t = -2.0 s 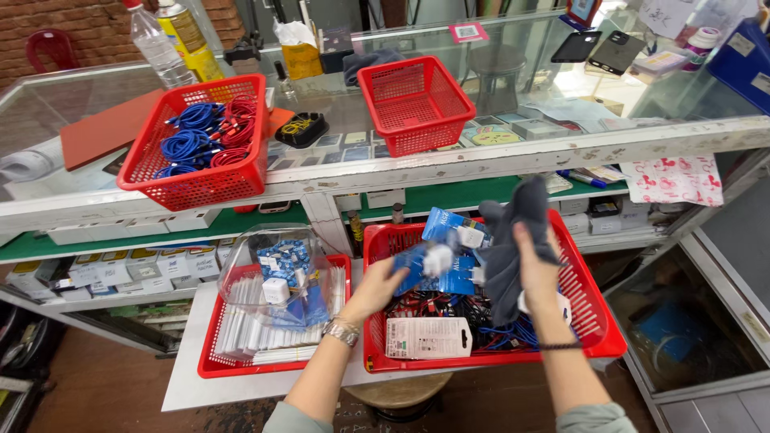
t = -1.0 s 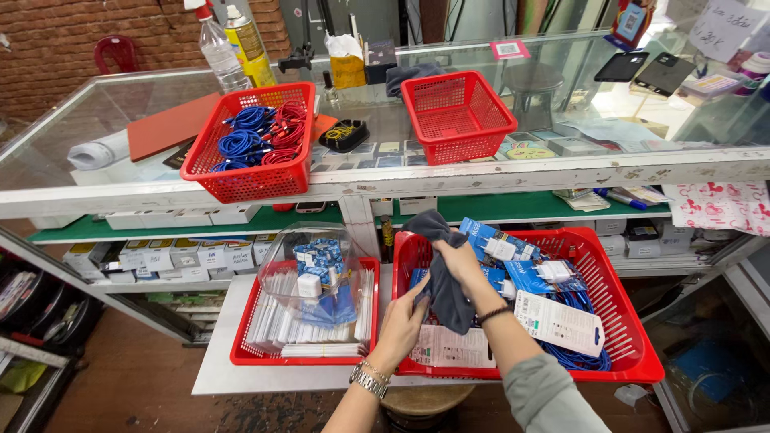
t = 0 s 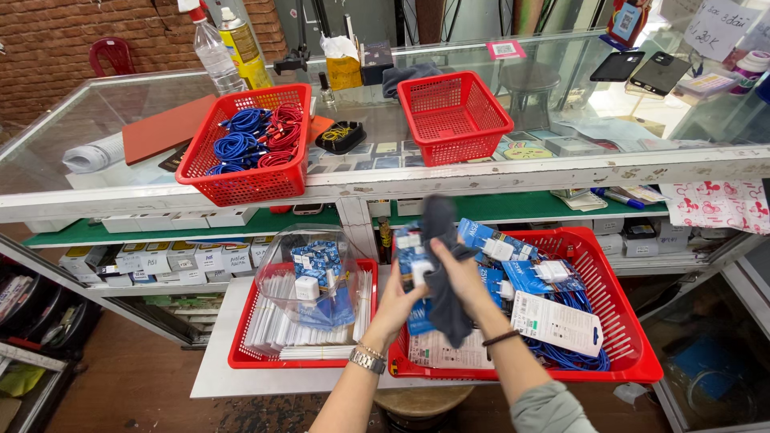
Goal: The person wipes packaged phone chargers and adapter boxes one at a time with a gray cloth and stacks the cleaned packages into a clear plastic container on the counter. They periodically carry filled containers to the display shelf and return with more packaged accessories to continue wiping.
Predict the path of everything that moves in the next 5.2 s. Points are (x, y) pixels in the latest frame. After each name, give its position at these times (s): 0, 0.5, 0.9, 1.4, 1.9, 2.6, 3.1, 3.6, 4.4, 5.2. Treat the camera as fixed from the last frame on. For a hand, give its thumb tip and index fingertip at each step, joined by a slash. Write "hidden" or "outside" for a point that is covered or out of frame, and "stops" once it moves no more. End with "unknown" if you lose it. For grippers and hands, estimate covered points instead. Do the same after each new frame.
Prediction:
gray cloth: (445, 271) (437, 263) (459, 298) (478, 269) (508, 282) (439, 275) (464, 275) (433, 308) (447, 300) (501, 278)
blue packaged charger: (415, 274) (382, 246) (299, 227) (300, 286) stops
blue packaged charger: (449, 350) (449, 350) (449, 350) (449, 350) (458, 334) (418, 289) (411, 278) (381, 253) (308, 237) (333, 277)
left hand: (431, 286)/(416, 250) (395, 252)/(386, 242) (307, 227)/(288, 209) (373, 249)/(370, 230) (461, 327)/(460, 315) (412, 265)/(427, 265) (386, 257)/(407, 263) (349, 235)/(372, 230) (281, 221)/(275, 211) (441, 267)/(442, 262)
right hand: (444, 240)/(440, 238) (407, 290)/(421, 254) (457, 276)/(465, 262) (480, 245)/(486, 233) (515, 259)/(516, 249) (429, 242)/(429, 243) (461, 239)/(458, 236) (427, 282)/(432, 265) (437, 275)/(442, 261) (504, 251)/(509, 243)

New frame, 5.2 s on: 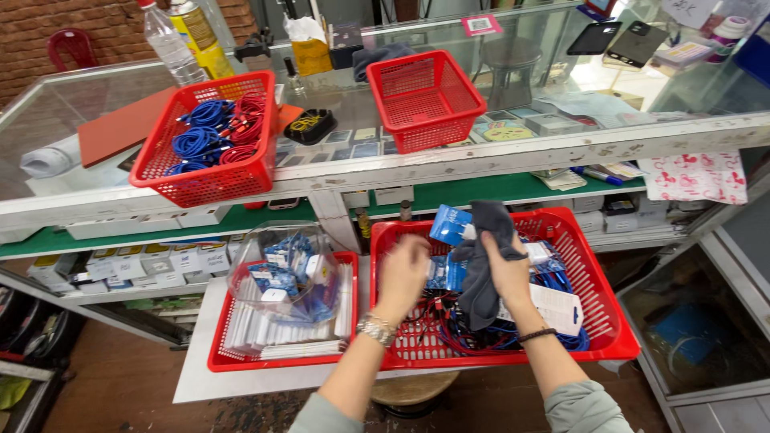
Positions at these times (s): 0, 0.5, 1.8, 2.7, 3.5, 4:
gray cloth: (484, 262) (516, 285) (441, 262) (402, 261) (405, 282) (396, 288)
blue packaged charger: (555, 309) (498, 288) (419, 267) (396, 295) (341, 251) (250, 232)
left hand: (421, 255)/(423, 250) (491, 275)/(491, 272) (430, 289)/(421, 255) (402, 270)/(394, 243) (343, 241)/(347, 232) (260, 236)/(245, 218)
right hand: (485, 235)/(491, 226) (503, 263)/(512, 251) (436, 239)/(433, 218) (405, 255)/(411, 225) (399, 266)/(405, 245) (392, 266)/(394, 249)

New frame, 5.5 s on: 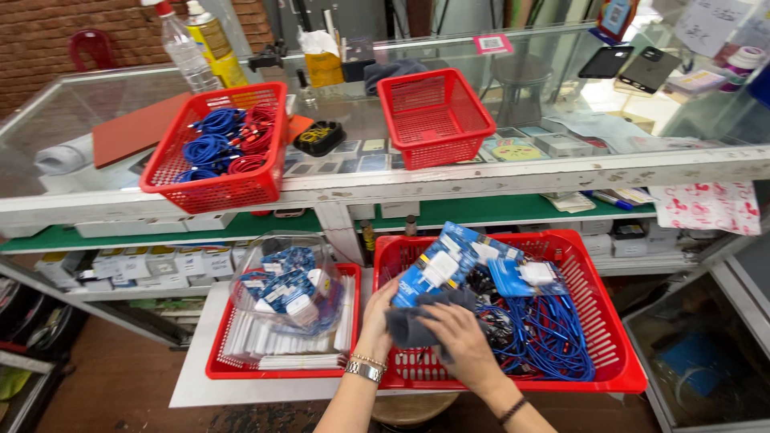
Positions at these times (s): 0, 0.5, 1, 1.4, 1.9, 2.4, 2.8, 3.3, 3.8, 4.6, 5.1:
gray cloth: (421, 321) (422, 312) (423, 258) (459, 271) (380, 284) (395, 317) (403, 318) (414, 319) (479, 308) (425, 277) (441, 301)
blue packaged charger: (436, 272) (402, 280) (402, 307) (396, 293) (359, 246) (345, 246) (284, 240) (290, 260) (290, 262) hidden hidden
blue packaged charger: (487, 249) (487, 249) (487, 249) (487, 249) (487, 249) (487, 249) (487, 249) (487, 249) (487, 249) (431, 243) (393, 291)
left hand: (394, 280)/(409, 270) (411, 284)/(405, 270) (421, 305)/(404, 275) (399, 282)/(397, 271) (353, 260)/(379, 259) (324, 239)/(337, 232) (275, 236)/(254, 226) (314, 245)/(316, 237) (432, 246)/(421, 245) (393, 265)/(403, 260) (377, 280)/(395, 278)
right hand: (439, 336)/(431, 311) (425, 294)/(435, 273) (420, 257)/(423, 233) (465, 236)/(469, 227) (388, 329)/(378, 307) (402, 300)/(407, 276) (412, 292)/(415, 280) (420, 299)/(422, 285) (501, 280)/(495, 279) (424, 303)/(419, 277) (429, 260)/(427, 259)

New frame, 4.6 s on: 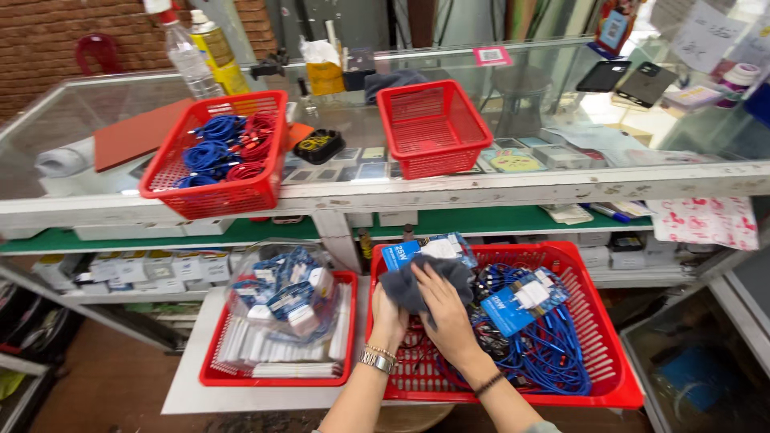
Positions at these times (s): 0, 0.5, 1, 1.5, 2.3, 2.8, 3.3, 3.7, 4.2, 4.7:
gray cloth: (423, 286) (440, 309) (428, 313) (442, 321) (440, 304) (437, 293) (433, 280) (406, 314) (384, 344) (384, 344)
blue packaged charger: (430, 253) (393, 297) (387, 288) (347, 275) (364, 280) (393, 324) (388, 319) (368, 271) (344, 258) (267, 229)
left hand: (392, 273)/(402, 268) (375, 288)/(394, 285) (401, 290)/(392, 268) (362, 270)/(359, 260) (375, 285)/(371, 267) (399, 327)/(403, 313) (397, 322)/(396, 313) (382, 276)/(382, 271) (339, 278)/(341, 254) (278, 244)/(276, 246)
right hand: (422, 311)/(418, 285) (428, 268)/(426, 267) (423, 261)/(427, 260) (442, 287)/(441, 286) (436, 265)/(442, 244) (425, 268)/(425, 247) (426, 257)/(421, 235) (396, 293)/(402, 279) (371, 226)/(363, 215) (293, 214)/(294, 202)

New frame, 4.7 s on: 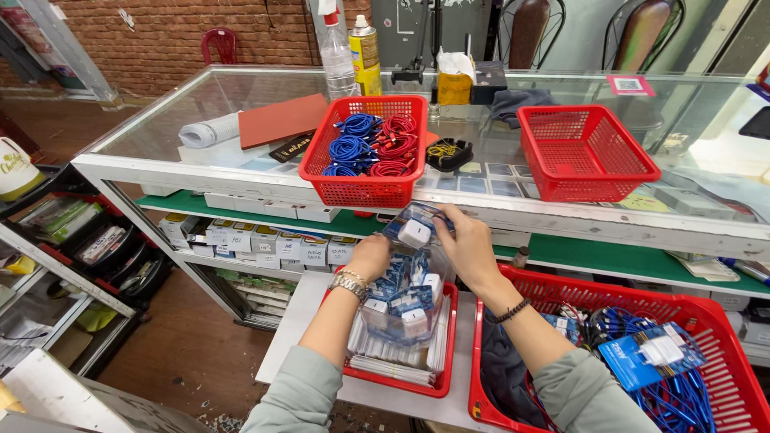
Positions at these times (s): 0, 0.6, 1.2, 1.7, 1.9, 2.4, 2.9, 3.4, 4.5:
gray cloth: (505, 367) (505, 367) (505, 367) (505, 367) (505, 367) (553, 385) (611, 349) (578, 307) (588, 318)
blue packaged charger: (415, 231) (417, 227) (393, 271) (387, 260) (387, 260) hidden hidden hidden hidden
blue packaged charger: (559, 326) (559, 326) (559, 326) (559, 326) (559, 326) (547, 329) (570, 329) (562, 340) (524, 313)
left hand: (395, 245)/(391, 246) (399, 253)/(399, 249) (386, 266)/(386, 259) (442, 261)/(433, 229) (514, 305)/(511, 278) (512, 317)/(521, 291) (554, 341)/(546, 310) (564, 342)/(536, 274) (508, 276)/(518, 277)
right hand: (434, 220)/(435, 208) (441, 212)/(443, 202) (399, 251)/(396, 243) (489, 256)/(485, 248) (523, 352)/(535, 333) (560, 380)/(549, 369) (573, 335)/(597, 312) (540, 288)/(556, 264) (558, 319)/(577, 294)

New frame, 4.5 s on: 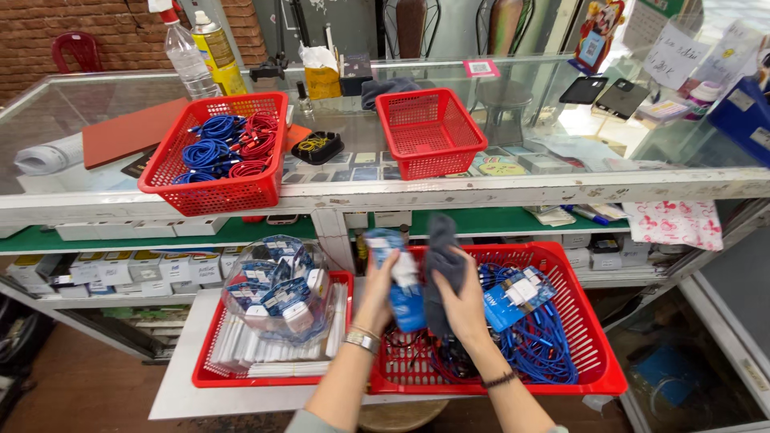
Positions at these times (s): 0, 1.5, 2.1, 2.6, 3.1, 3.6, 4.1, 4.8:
gray cloth: (442, 271) (447, 273) (419, 335) stops
blue packaged charger: (398, 279) (432, 301) (400, 267) (306, 225) (260, 287) (264, 277) (258, 288) (258, 288)
left hand: (392, 249)/(404, 248) (433, 280)/(430, 265) (421, 277)/(377, 237) (268, 258)/(259, 228) (257, 266)/(254, 248) (246, 241)/(242, 237) (446, 285)/(449, 279) (444, 285)/(446, 280)
right hand: (430, 278)/(443, 252) (441, 270)/(433, 267) (442, 265)/(431, 253) (340, 185)/(332, 178) (283, 272)/(277, 262) (275, 294)/(268, 286) (509, 266)/(528, 259) (505, 289)/(520, 285)

